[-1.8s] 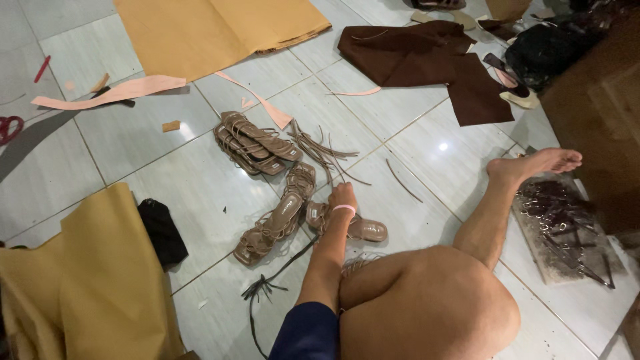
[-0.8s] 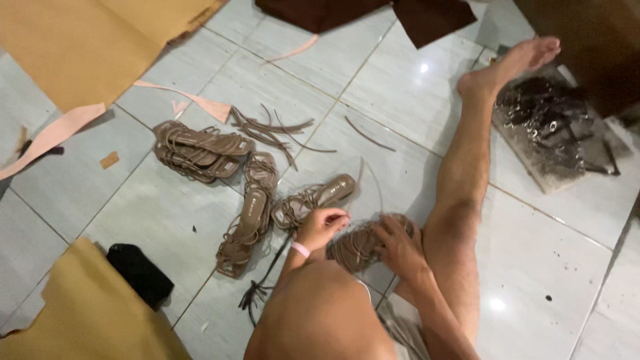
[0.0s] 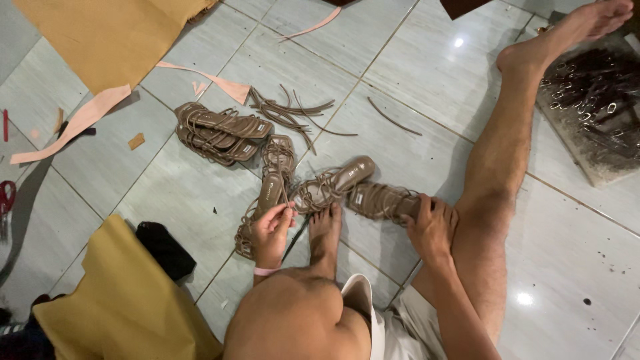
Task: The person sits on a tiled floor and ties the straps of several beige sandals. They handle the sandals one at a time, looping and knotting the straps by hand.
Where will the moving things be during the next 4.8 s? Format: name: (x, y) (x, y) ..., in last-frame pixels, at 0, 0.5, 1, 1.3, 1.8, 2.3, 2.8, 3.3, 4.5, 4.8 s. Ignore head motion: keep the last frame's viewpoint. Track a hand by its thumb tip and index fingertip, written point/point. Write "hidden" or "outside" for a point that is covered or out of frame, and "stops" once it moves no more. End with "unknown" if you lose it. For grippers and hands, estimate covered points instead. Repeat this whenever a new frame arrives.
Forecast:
beige strappy sandal: (393, 205) (364, 224) (368, 220) (374, 217) (368, 207) (376, 207) (374, 203) (376, 200) (373, 207) (383, 215)
thin beige strap: (285, 185) (358, 171) (435, 190) (438, 180) (435, 180) (440, 179) (411, 159) (397, 160) (396, 188) (393, 201)
left hand: (289, 212)/(292, 204) (361, 228)/(361, 223) (371, 217)/(367, 197) (364, 216)/(376, 199) (363, 208)/(376, 200) (373, 214)/(383, 206) (375, 217)/(380, 199) (368, 217)/(377, 209) (383, 200)/(376, 198) (389, 204)/(383, 208)
right hand: (404, 220)/(418, 199) (387, 231)/(389, 221) (403, 199)/(402, 198) (409, 191)/(408, 188) (411, 188)/(411, 186) (408, 186)/(407, 186) (388, 192)/(386, 195) (383, 194)/(384, 195) (389, 194)/(386, 190) (396, 200)/(391, 197)

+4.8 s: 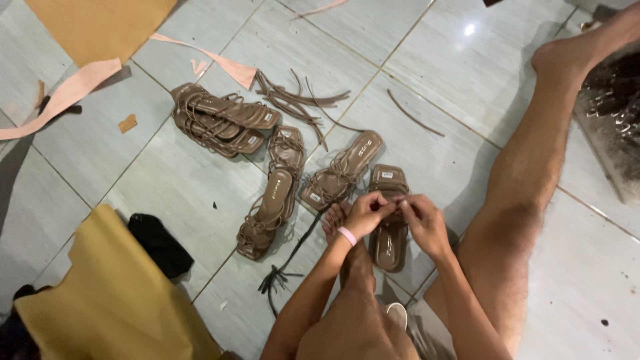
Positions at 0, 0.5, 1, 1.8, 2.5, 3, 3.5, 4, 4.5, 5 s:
thin beige strap: (400, 203) (399, 255) (398, 256) (412, 239) (426, 229) (393, 228) (387, 226) (389, 225) (385, 223) (426, 201)
left hand: (395, 204)/(387, 208) (388, 208)/(379, 213) (390, 213)/(379, 217) (386, 224)/(385, 218) (391, 216)/(386, 215) (391, 212)/(383, 213) (389, 212)/(380, 212) (390, 210)/(384, 211) (387, 208)/(384, 209) (392, 210)/(386, 210)
right hand: (405, 203)/(399, 200) (401, 231)/(397, 222) (397, 283)/(390, 268) (419, 262)/(408, 256) (436, 256)/(427, 250) (389, 244)/(387, 237) (382, 242)/(375, 237) (376, 237)/(372, 229) (377, 235)/(380, 238) (434, 223)/(439, 216)

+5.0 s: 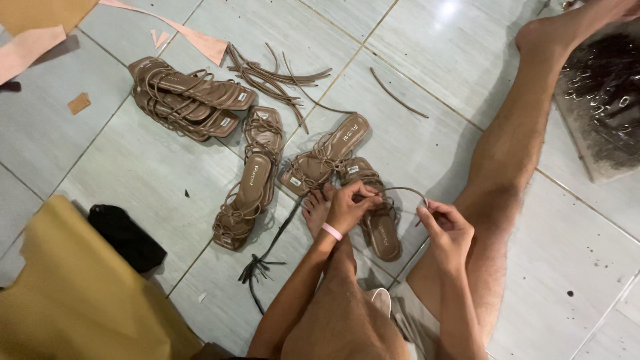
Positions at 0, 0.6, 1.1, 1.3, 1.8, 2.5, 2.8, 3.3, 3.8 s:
thin beige strap: (411, 190) (411, 188) (406, 187) (406, 195) (394, 219) (376, 207) (377, 200) (375, 196) (388, 202)
right hand: (420, 212)/(425, 205) (423, 211)/(426, 202) (417, 211)/(420, 203) (421, 215)/(423, 208) (406, 248)/(410, 240) (371, 222)/(369, 222) (367, 210)/(368, 211) (385, 195)/(389, 188) (408, 212)/(408, 214)

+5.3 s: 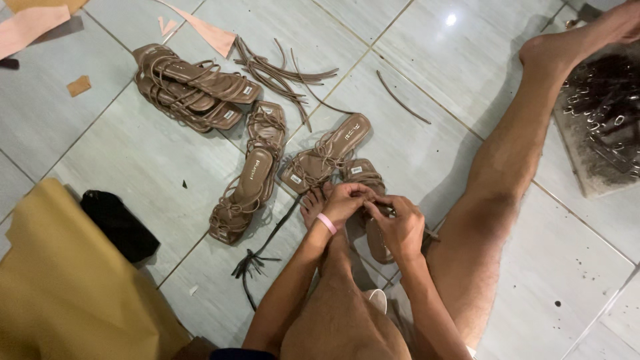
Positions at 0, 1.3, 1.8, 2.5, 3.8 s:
beige strappy sandal: (373, 210) (372, 216) (370, 217) (367, 220) (359, 220)
thin beige strap: (388, 211) (395, 212) (396, 231) (378, 215) (375, 218)
left hand: (368, 196)/(373, 193) (377, 201)/(379, 203) (378, 201)/(379, 204) (374, 204)/(373, 206) (366, 219)/(373, 208)
right hand: (372, 205)/(381, 198) (404, 214)/(408, 210) (407, 241)/(413, 237) (385, 220)/(385, 212) (375, 226)/(383, 219)

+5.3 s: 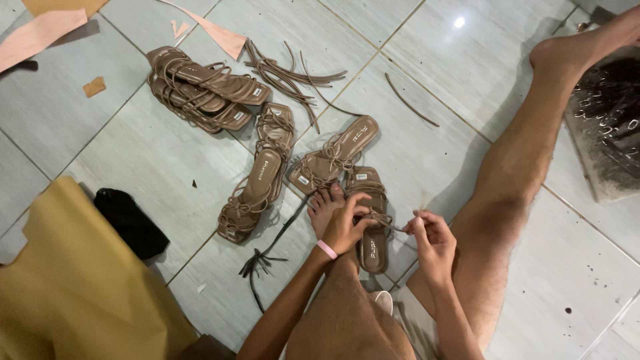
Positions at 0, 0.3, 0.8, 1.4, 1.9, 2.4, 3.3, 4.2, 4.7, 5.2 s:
thin beige strap: (400, 229) (389, 223) (387, 225) (390, 217) (391, 221) (393, 224) (383, 219) (384, 218) (382, 228) (388, 232)
left hand: (372, 222)/(367, 198) (369, 222)/(371, 203) (370, 224)/(373, 215) (377, 225)/(373, 211) (378, 226)/(374, 211) (375, 224)/(373, 207) (376, 223)/(374, 210) stops
right hand: (416, 222)/(415, 213) (397, 229)/(397, 218) (395, 227)/(392, 218) (400, 221)/(398, 209) (401, 223)/(402, 216) (406, 230)/(405, 226) (388, 226)/(387, 219) (383, 228)/(379, 229) (381, 231)/(376, 233) (397, 239)/(391, 229)

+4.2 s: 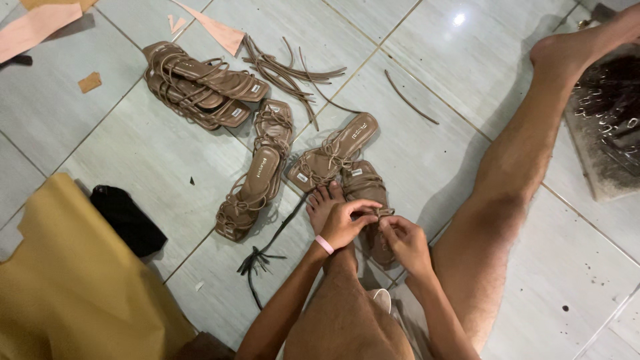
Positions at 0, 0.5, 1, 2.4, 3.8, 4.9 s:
thin beige strap: (384, 215) (381, 225) (388, 229) (413, 224) (413, 220) (410, 227)
right hand: (383, 225)/(378, 226) (380, 228)/(375, 230) (397, 236)/(391, 226) (387, 219)/(384, 213) (389, 212)/(384, 221) (380, 224)/(377, 232)

